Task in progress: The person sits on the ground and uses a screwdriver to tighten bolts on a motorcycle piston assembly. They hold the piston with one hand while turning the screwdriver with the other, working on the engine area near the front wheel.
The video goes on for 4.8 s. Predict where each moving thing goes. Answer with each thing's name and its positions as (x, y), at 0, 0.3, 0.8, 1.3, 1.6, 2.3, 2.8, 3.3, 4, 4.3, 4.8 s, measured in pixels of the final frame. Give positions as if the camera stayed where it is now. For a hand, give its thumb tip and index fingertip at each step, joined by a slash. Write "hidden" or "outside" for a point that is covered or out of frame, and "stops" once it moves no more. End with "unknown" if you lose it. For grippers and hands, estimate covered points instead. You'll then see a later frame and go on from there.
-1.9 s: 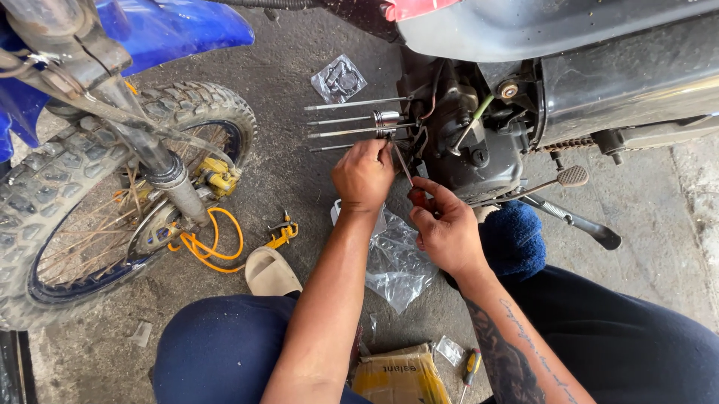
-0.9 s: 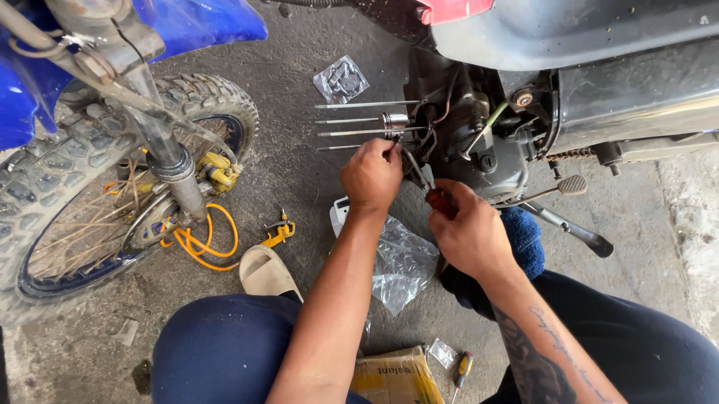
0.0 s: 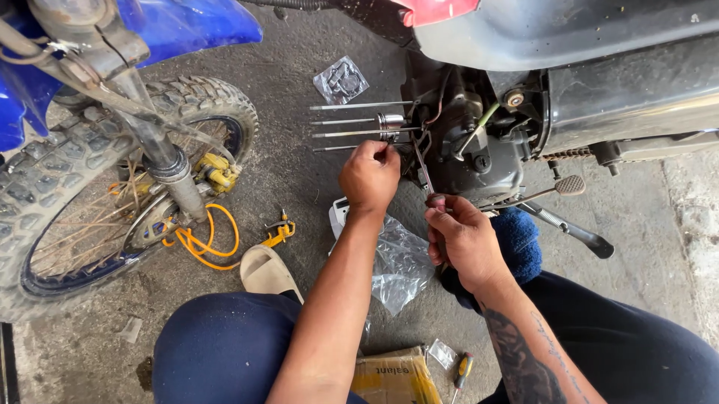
red-handled screwdriver: (429, 186) (426, 188) (422, 186) (422, 186) (423, 186) (412, 193) (414, 187) (415, 185) (414, 179) stops
right hand: (428, 210)/(429, 206) (424, 212)/(425, 208) (421, 206)/(420, 203) (421, 209)/(420, 203) (423, 209)/(421, 204) (417, 215)/(416, 196) (416, 215)/(416, 185) (420, 219)/(420, 181) (425, 215)/(420, 179) (431, 211)/(421, 175) (435, 212)/(426, 176)

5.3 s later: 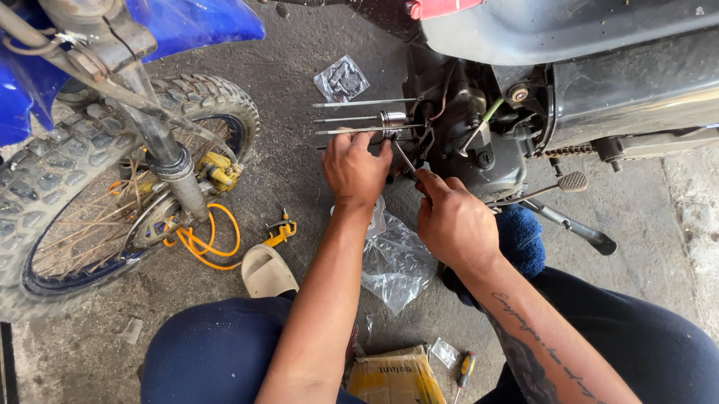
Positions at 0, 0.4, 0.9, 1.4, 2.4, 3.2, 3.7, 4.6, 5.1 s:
left hand: (386, 145)/(375, 132) (384, 144)/(371, 112) (389, 147)/(385, 103) stops

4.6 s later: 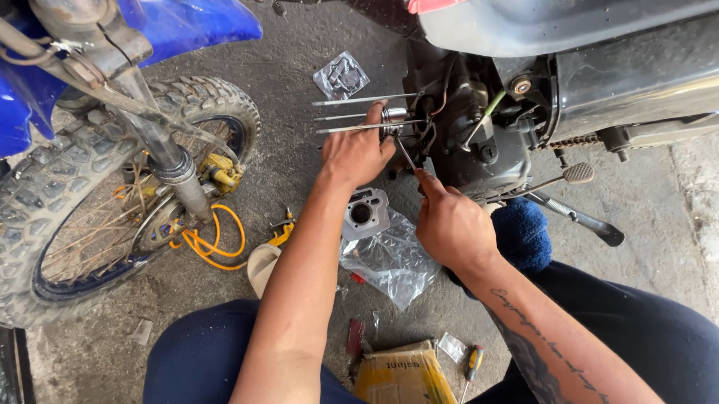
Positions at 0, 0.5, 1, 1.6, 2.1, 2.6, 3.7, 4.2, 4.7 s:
red-handled screwdriver: (416, 169) (416, 169) (416, 174) (412, 164) (416, 163) (422, 162) (426, 157) (431, 159) (422, 156)
right hand: (428, 204)/(422, 172) (425, 203)/(419, 171) (423, 208)/(413, 179) (421, 203)/(415, 164) (435, 188)/(414, 158) (443, 177)/(415, 152) (465, 179)/(428, 154) (461, 186)/(437, 162) (453, 181)/(429, 160)

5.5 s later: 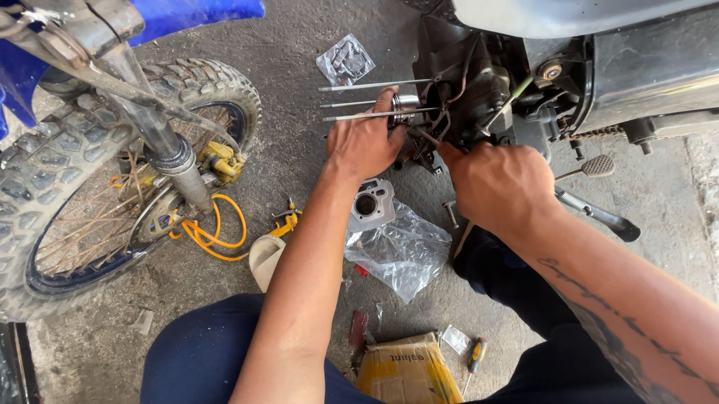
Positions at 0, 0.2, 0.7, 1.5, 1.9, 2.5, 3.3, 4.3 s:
left hand: (398, 129)/(390, 86) (398, 130)/(389, 87) (397, 144)/(387, 84) (401, 131)/(389, 85) stops
right hand: (475, 170)/(453, 155) (476, 177)/(449, 157) (476, 180)/(447, 150) (474, 174)/(443, 145) (477, 180)/(448, 151) (475, 175)/(447, 151) (469, 179)/(440, 146) (443, 165)/(434, 150)

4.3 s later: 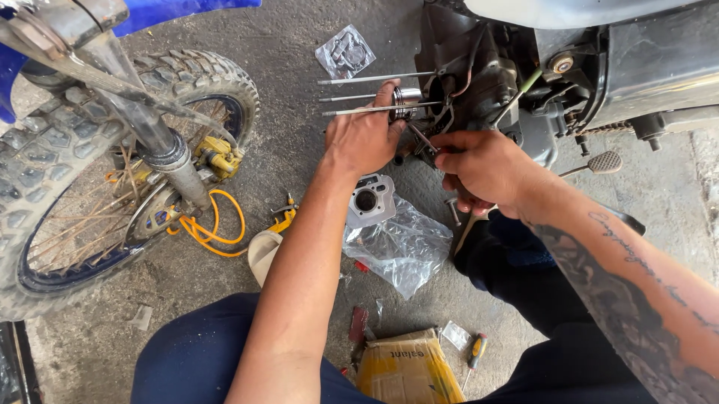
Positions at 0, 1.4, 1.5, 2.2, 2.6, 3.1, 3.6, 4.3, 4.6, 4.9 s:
right hand: (442, 164)/(433, 148) (443, 169)/(434, 153) (446, 170)/(436, 152) (463, 176)/(438, 158) (463, 177)/(443, 151) (470, 177)/(445, 152) (470, 175)/(447, 149) (461, 180)/(448, 156) (459, 176)/(446, 154) (461, 182)/(448, 149)

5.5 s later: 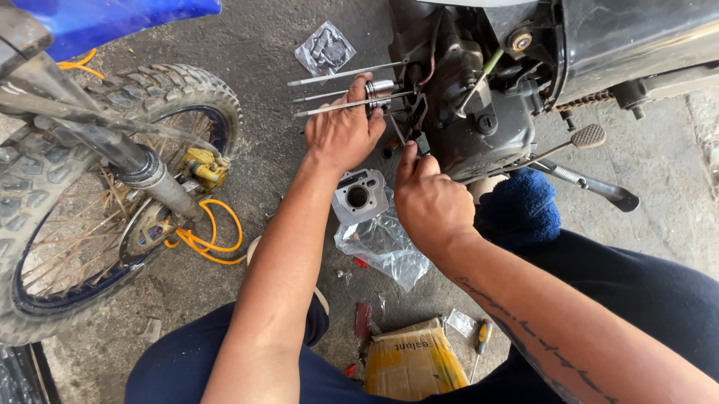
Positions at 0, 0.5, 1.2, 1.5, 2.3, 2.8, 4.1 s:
red-handled screwdriver: (406, 145) (403, 147) (402, 149) (403, 149) (415, 171) (412, 143) (415, 127)
right hand: (419, 184)/(417, 142) (418, 183)/(414, 144) (415, 184)/(411, 146) (414, 182)/(411, 146) (424, 198)/(431, 152) (425, 186)/(423, 144) (439, 159)/(433, 136)

